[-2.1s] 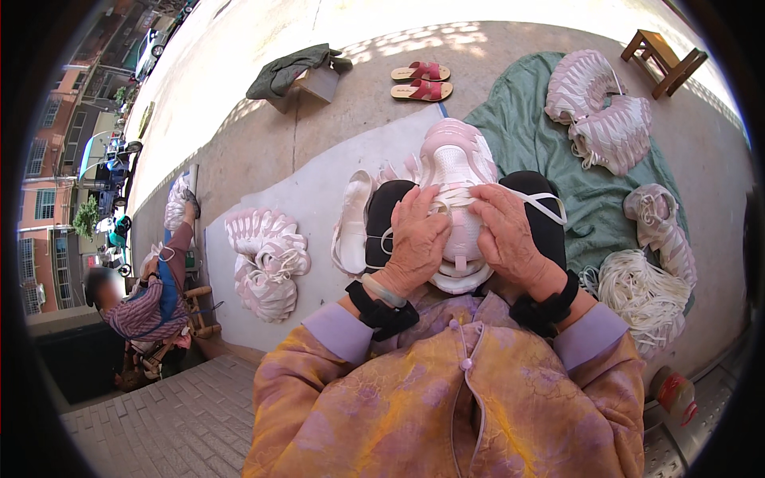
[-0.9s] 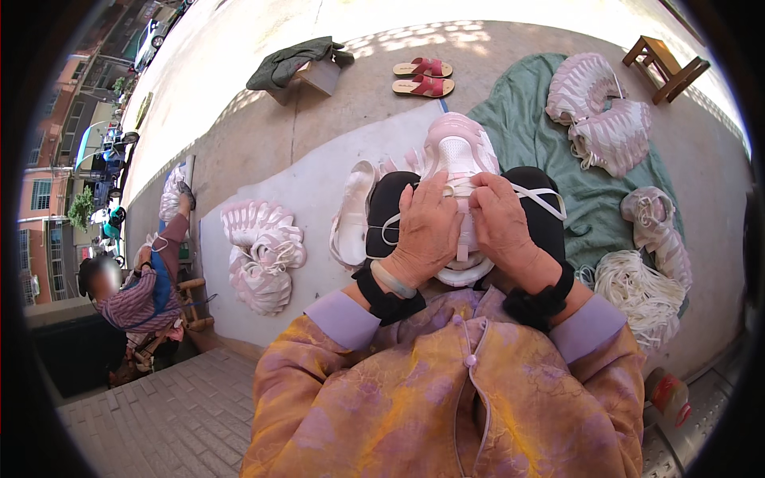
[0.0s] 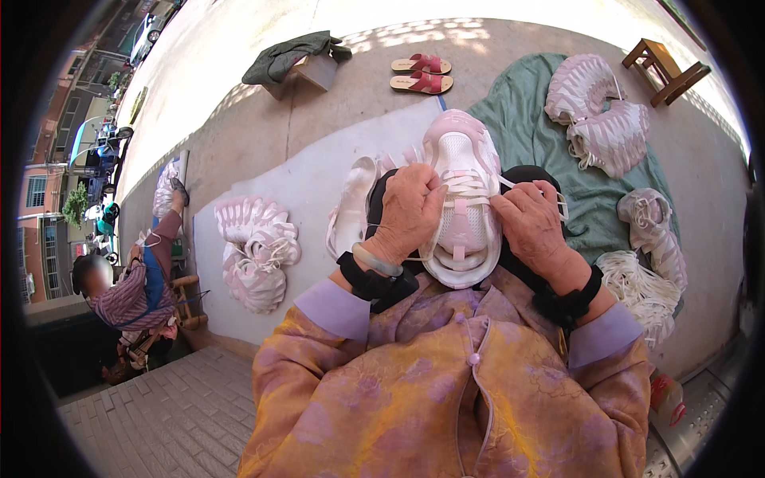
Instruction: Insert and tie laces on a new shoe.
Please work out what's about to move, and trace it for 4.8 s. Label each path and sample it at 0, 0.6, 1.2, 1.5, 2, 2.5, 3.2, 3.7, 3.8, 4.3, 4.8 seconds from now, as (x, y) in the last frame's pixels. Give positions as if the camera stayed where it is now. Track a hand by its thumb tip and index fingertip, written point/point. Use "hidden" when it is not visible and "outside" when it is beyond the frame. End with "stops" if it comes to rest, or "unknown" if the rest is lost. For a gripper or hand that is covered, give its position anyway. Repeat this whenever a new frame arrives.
pink and white sneaker: (460, 197) (456, 196) (458, 197) (458, 196) (450, 194) (448, 197) (445, 193) (458, 189) (458, 188) (454, 193) (459, 203)
white shoelace: (467, 191) (472, 195) (471, 189) (471, 189) (471, 189) (471, 189) (471, 189) (475, 170) (475, 169) (472, 182) (473, 202)
unlaced pink and white shoe upper: (351, 207) (351, 207) (351, 207) (351, 207) (351, 207) (338, 215) (356, 217) (355, 197) stops
left hand: (440, 188)/(432, 187) (409, 180)/(422, 165) (441, 247)/(424, 218) (433, 252)/(420, 218) (366, 232)/(369, 217) (374, 249)/(359, 256) (389, 180)/(377, 183) (392, 243)/(387, 228) (392, 242)/(386, 230) (440, 239)/(417, 207) (442, 238)/(433, 233)
right hand: (509, 217)/(498, 205) (603, 225)/(598, 217) (604, 250)/(604, 233) (498, 255)/(510, 209) (492, 246)/(492, 205) (500, 244)/(493, 206) (499, 232)/(490, 197) (510, 210)/(502, 183) (506, 209)/(499, 181) (496, 224)/(494, 196) (497, 246)/(493, 220)

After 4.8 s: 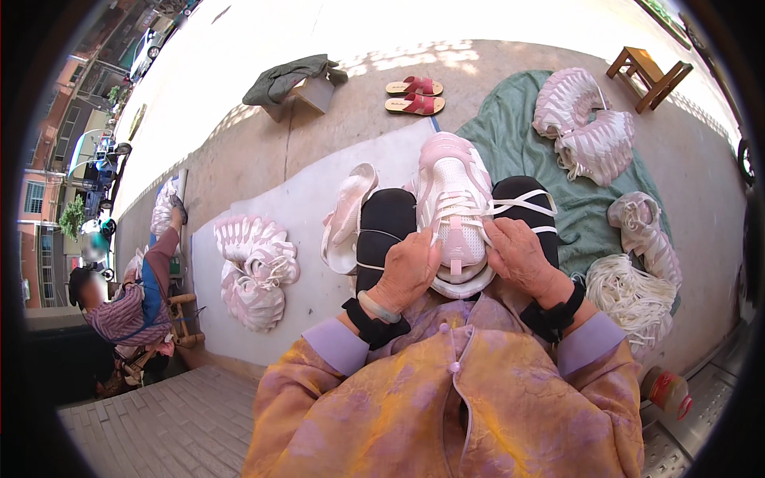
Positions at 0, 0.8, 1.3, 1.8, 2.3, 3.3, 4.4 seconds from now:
white shoelace: (467, 209) (467, 199) (474, 205) (473, 203) (479, 202) (477, 209) (497, 200)
left hand: (439, 245)/(430, 241) (437, 234)/(433, 231) (446, 249)/(441, 235) (446, 229)/(447, 208) (441, 231)/(448, 218) (445, 245)/(457, 221) (472, 214)/(473, 203)
right hand: (492, 250)/(487, 225) (479, 245)/(485, 221) (492, 254)/(495, 235) (490, 251)/(494, 229) (501, 234)/(501, 222) (513, 234)/(521, 239) (487, 230)/(487, 201)

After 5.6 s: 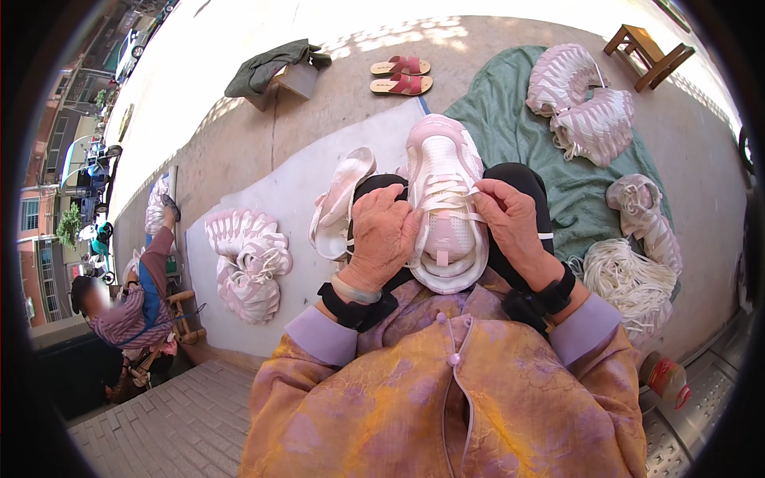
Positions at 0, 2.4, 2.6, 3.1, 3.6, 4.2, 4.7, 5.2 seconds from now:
white shoelace: (453, 195) hidden (464, 207) (446, 196) (444, 193) (440, 192) stops
left hand: (414, 211)/(409, 204) (427, 237)/(431, 218) (426, 236)/(427, 213) (430, 228)/(425, 222) (429, 230)/(426, 221) (429, 229)/(429, 210) (426, 225)/(422, 216) (422, 222)/(422, 208)

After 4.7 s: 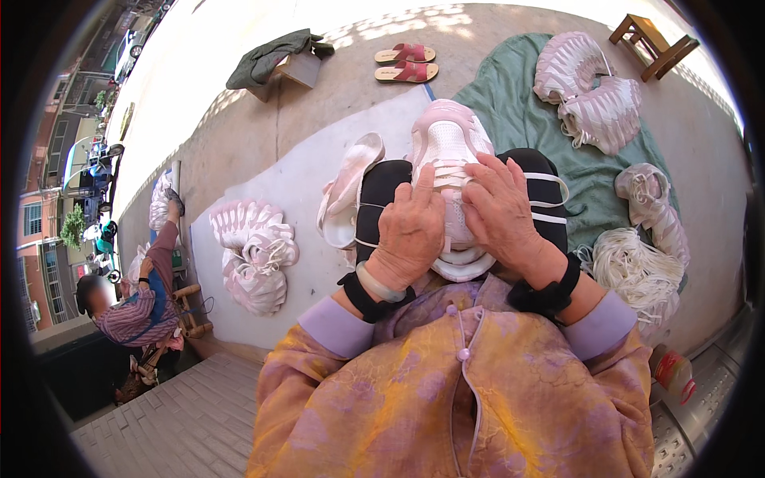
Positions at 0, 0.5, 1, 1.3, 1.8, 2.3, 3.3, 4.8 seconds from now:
left hand: (438, 211)/(433, 202) (434, 208)/(433, 194) (434, 204)/(434, 185) (432, 201)/(433, 182) (439, 195)/(435, 187) (385, 178)/(383, 182) (408, 202)/(408, 191) (360, 225)/(359, 222)
right hand: (467, 206)/(469, 195) (465, 197)/(466, 188) (464, 202)/(464, 192) (452, 196)/(453, 187) (455, 196)/(457, 190) (465, 220)/(482, 213) (498, 176)/(489, 178) (484, 183)/(484, 182)

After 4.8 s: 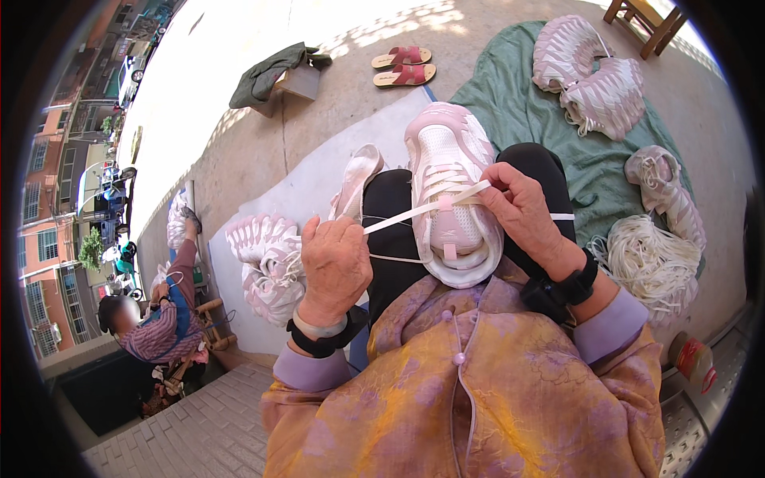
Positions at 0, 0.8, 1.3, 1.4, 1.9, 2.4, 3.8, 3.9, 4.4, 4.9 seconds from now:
pink and white sneaker: (453, 194) (460, 191) (460, 191) (460, 191) (459, 191) (461, 190) (460, 190) (464, 190) stops
white shoelace: (446, 197) (448, 196) (454, 195) (456, 194) (458, 193) (458, 189) stops
left hand: (362, 238)/(361, 235) (286, 270)/(280, 274) (259, 272)/(269, 280) (273, 265)/(282, 278) (419, 203)/(425, 220) (411, 195)/(418, 208) (413, 198)/(412, 197) (418, 197)/(417, 193) stops
right hand: (481, 187)/(482, 185) (535, 212)/(535, 208) (652, 219)/(651, 219) (650, 221)/(646, 230) (511, 223)/(505, 228) (506, 198)/(497, 191) (496, 198)/(497, 189) (496, 200)/(498, 190) (497, 202)/(507, 199) (510, 211)/(512, 206)

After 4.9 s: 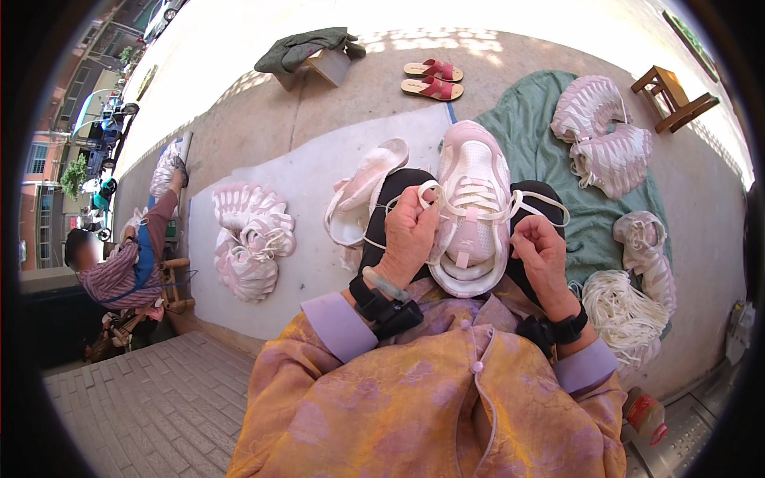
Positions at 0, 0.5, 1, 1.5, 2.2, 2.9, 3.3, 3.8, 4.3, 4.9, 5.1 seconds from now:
pink and white sneaker: (472, 207) (472, 206) (473, 201) (476, 205) (474, 207) (465, 208) (463, 202) (461, 198) (456, 199) stops
white shoelace: (473, 202) (474, 202) (467, 196) (476, 203) (479, 215) (475, 211) (475, 200) (484, 193) (482, 193) (477, 206) (451, 204)
left hand: (435, 206)/(435, 202) (451, 226)/(432, 203) (450, 237)/(449, 213) (453, 237)/(458, 212) (442, 221)/(433, 205) (448, 214)/(435, 196) (448, 236)/(428, 203) (486, 218)/(487, 210) (479, 224)/(481, 215) (427, 237)/(429, 242) (306, 247)/(308, 247)
right hand: (514, 235)/(516, 230) (520, 225)/(524, 216) (461, 227)/(468, 226) (479, 249)/(480, 244) (577, 297)/(578, 293) (494, 266)/(507, 224) (487, 242)/(504, 203) (486, 240)/(501, 206) (488, 235)/(494, 207) stops

